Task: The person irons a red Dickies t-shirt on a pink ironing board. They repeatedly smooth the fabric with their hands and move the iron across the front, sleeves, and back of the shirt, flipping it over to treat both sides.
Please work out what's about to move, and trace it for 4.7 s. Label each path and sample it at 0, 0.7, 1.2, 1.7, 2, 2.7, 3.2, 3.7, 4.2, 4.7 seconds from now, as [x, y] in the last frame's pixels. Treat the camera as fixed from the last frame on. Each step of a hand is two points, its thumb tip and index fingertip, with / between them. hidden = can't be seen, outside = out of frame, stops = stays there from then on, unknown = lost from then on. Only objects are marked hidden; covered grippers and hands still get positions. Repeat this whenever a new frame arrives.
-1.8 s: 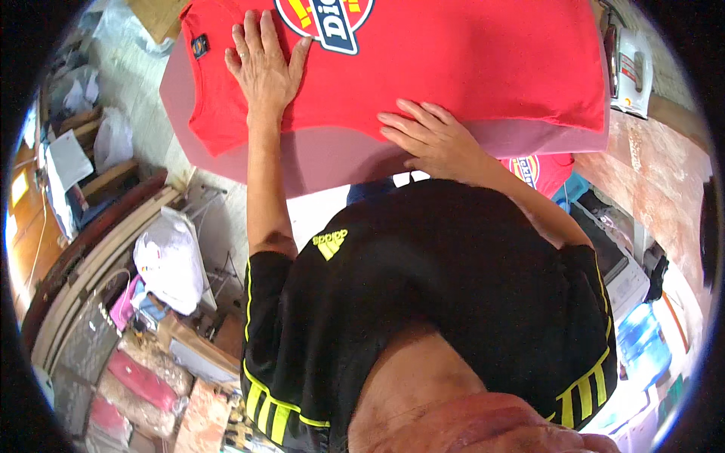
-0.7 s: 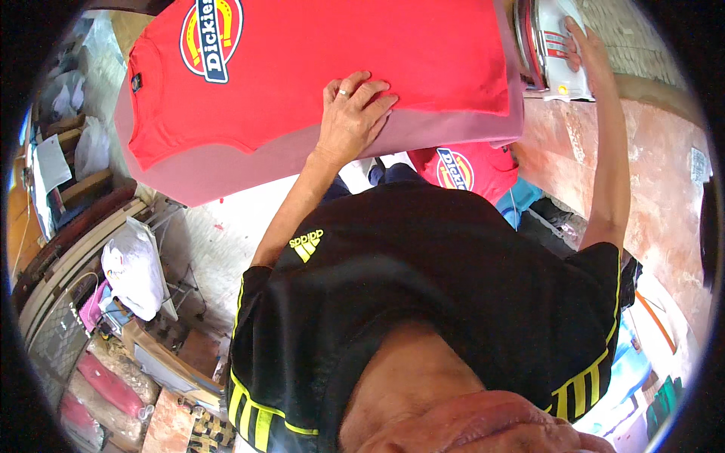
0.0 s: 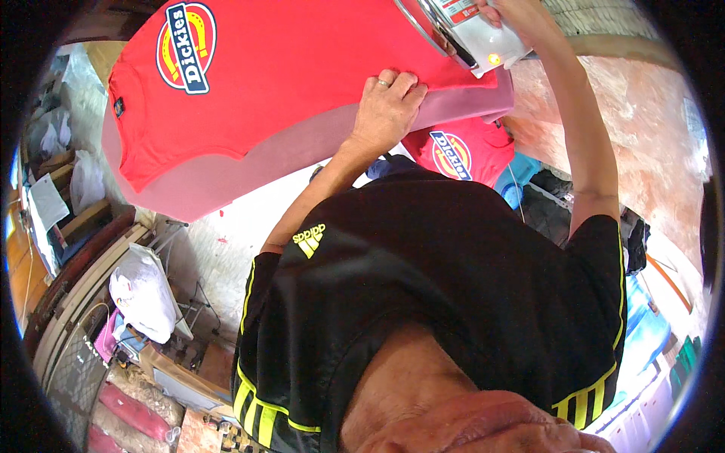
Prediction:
red sleeveless Dickies t-shirt: [281, 54] [281, 54] [281, 54] [250, 38] [240, 37] [230, 49] stops
white electric iron: [467, 23] [322, 79] [257, 130] [194, 156] [152, 175] [146, 178] [171, 155] [155, 162] [150, 139] [133, 117]
left hand: [417, 106]/[428, 90] [256, 150]/[231, 139] [147, 172]/[135, 178] [134, 154]/[136, 163] [131, 159]/[136, 164] [121, 182]/[130, 176] [131, 157]/[136, 162] [140, 148]/[142, 156] [137, 153]/[140, 158] [132, 153]/[134, 157]
right hand: outside [322, 73]/[334, 54] [245, 121]/[263, 101] [186, 153]/[201, 128] [142, 177]/[154, 152] [134, 183]/[145, 163] [155, 140]/[179, 133] [144, 160]/[161, 139] [135, 115]/[153, 112] [118, 97]/[133, 94]

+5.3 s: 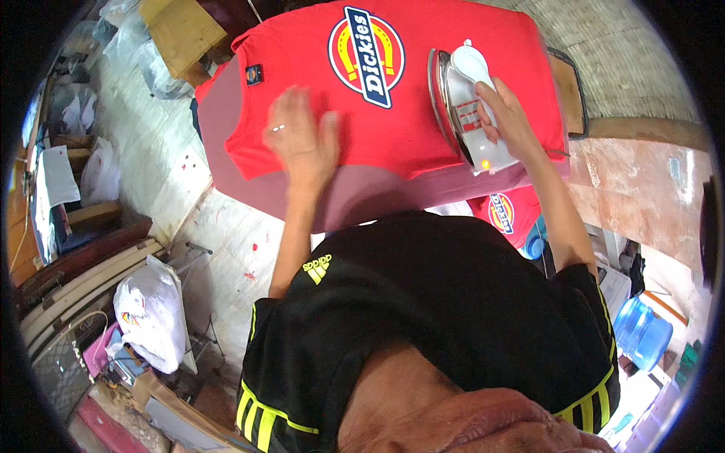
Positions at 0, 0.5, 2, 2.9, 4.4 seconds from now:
red sleeveless Dickies t-shirt: [402, 85] [402, 85] [402, 85] [424, 92] [421, 121]
white electric iron: [467, 108] [449, 44] [579, 89] [581, 94] [581, 94]
left hand: [335, 116]/[305, 92] [410, 125]/[388, 89] [274, 148]/[221, 176] [230, 155]/[221, 159] [242, 173]/[228, 174]
right hand: [478, 84]/[477, 96] [425, 2]/[425, 10] [584, 69]/[581, 79] [549, 133]/[565, 120] [538, 156]/[540, 159]

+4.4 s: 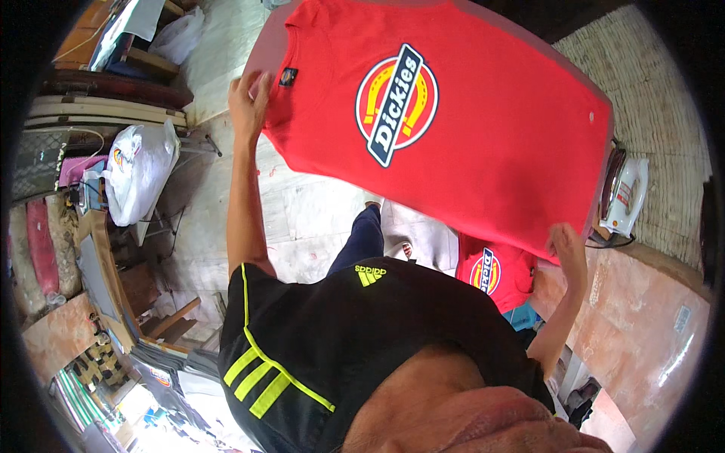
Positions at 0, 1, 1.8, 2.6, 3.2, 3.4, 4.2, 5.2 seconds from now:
white electric iron: [623, 195] [623, 195] [623, 195] [623, 195] [623, 195] [623, 195] [623, 195] [615, 220]
left hand: [269, 77]/[260, 73] [310, 6]/[299, 11] [323, 45]/[315, 31] [349, 55]/[337, 32] [467, 58]/[465, 28] [464, 59]/[464, 28] [582, 126]/[591, 111] [586, 127]/[593, 109]
right hand: [549, 228]/[549, 234] [453, 15]/[455, 11] [316, 20]/[307, 7] [308, 8]/[302, 1] [560, 114]/[575, 109] [600, 121]/[608, 124] [596, 119]/[608, 119] [629, 193]/[623, 198]

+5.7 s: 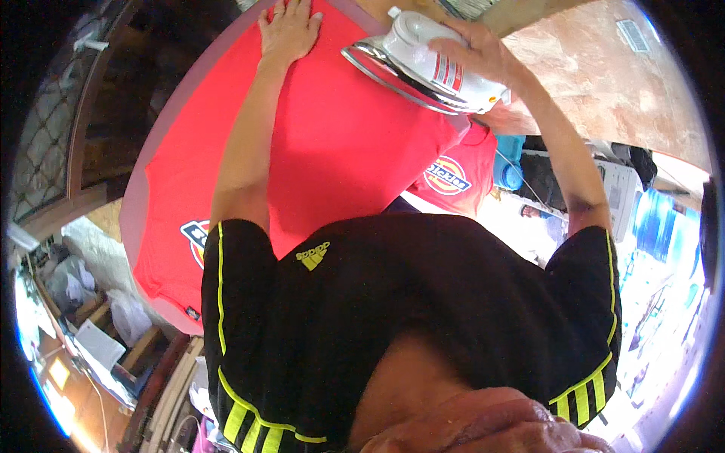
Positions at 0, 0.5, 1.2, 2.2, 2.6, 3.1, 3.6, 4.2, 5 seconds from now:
white electric iron: [428, 66] [472, 39] [496, 89] [350, 38] [352, 16] [324, 26] [304, 67] [269, 101] [202, 113]
left hand: [316, 15]/outside [313, 15]/outside [314, 13]/outside [278, 10]/[275, 8] [257, 29]/[248, 31] [250, 36]/[242, 38] [239, 48]/[232, 50] [184, 106]/[176, 113] [157, 159]/[153, 160]
right hand: [432, 39]/[426, 20] [482, 3]/[483, 19] [513, 74]/[515, 86] outside outside outside [285, 31]/[305, 26] [252, 63]/[269, 52] [177, 103]/[189, 84]

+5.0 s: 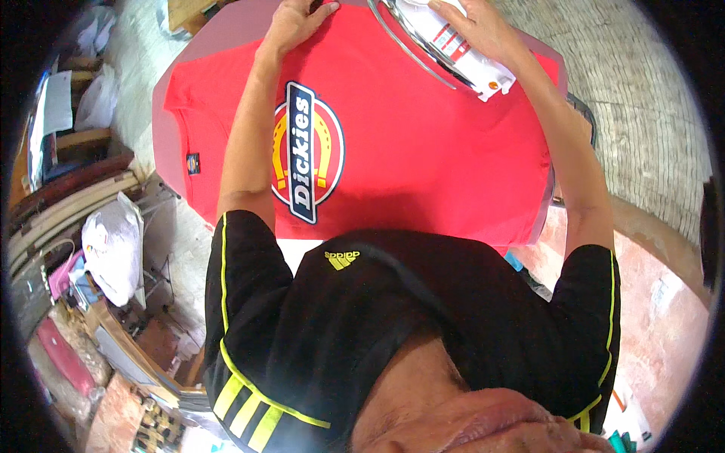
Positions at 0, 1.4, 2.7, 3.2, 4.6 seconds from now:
white electric iron: [444, 42] [404, 57] [428, 138] [494, 175] [538, 115]
left hand: [336, 6]/[329, 2] [371, 414]/[415, 400] [314, 81]/[288, 56] [426, 103]/[411, 64] [457, 65]/[451, 26]
right hand: [436, 8]/[448, 9] [387, 36]/[399, 27] [401, 92]/[411, 84] [502, 149]/[505, 143] [563, 53]/[559, 65]

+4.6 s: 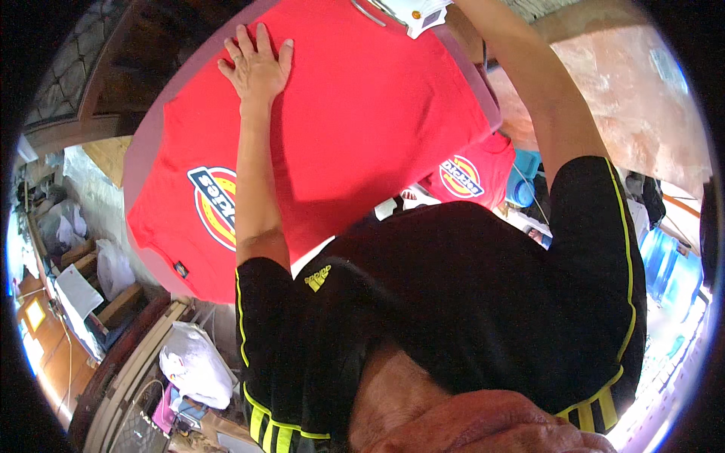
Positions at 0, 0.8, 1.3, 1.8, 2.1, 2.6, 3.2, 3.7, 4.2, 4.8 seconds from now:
white electric iron: [406, 11] [458, 81] [374, 153] [308, 202] [299, 181] [248, 107] [216, 67] [177, 100] [143, 171] [146, 203]
left hand: [293, 44]/[262, 23] [409, 158]/[390, 130] [330, 207]/[289, 206] [232, 213]/[202, 213] [231, 216]/[202, 214] [204, 160]/[178, 155] [145, 189]/[131, 203] [130, 209]/[138, 219] [133, 208]/[137, 210] [149, 234]/[152, 239]
right hand: outside [432, 35]/[434, 38] [343, 138]/[350, 120] [272, 186]/[292, 178] [264, 159]/[281, 155] [217, 101]/[225, 75] [199, 54]/[198, 37] [169, 94]/[155, 88] [121, 186]/[120, 166] [124, 220]/[118, 199]

